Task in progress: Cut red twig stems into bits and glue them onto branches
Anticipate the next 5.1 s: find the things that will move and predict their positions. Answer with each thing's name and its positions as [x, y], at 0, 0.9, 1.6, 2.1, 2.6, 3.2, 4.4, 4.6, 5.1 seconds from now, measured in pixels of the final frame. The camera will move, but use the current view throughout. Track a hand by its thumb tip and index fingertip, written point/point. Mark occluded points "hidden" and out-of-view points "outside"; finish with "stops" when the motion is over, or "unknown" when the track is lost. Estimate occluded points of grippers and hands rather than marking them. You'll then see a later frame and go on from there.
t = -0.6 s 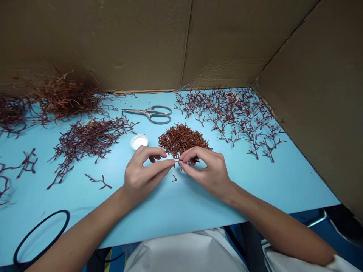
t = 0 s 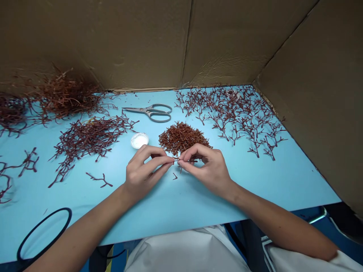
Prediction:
grey metal scissors: [150, 113] [150, 113] [150, 113] [150, 113] [150, 113] [150, 113] [153, 112] [154, 112] [196, 103]
small forked red branch: [181, 162] [218, 136] hidden hidden hidden hidden hidden hidden hidden
left hand: [170, 160]/[173, 159] [167, 156]/[172, 153] [159, 156]/[167, 155] [82, 113]/[103, 131] [115, 124]/[123, 117] [121, 125]/[121, 117] [131, 133]/[129, 142] [133, 133]/[131, 140] [133, 132]/[126, 128]
right hand: [178, 161]/[184, 163] [217, 131]/[218, 130] [211, 135]/[206, 140] [139, 117]/[144, 121] [134, 118]/[132, 120] [125, 104]/[127, 108] [159, 114]/[156, 110] [158, 116]/[157, 114] [179, 121]/[188, 120]

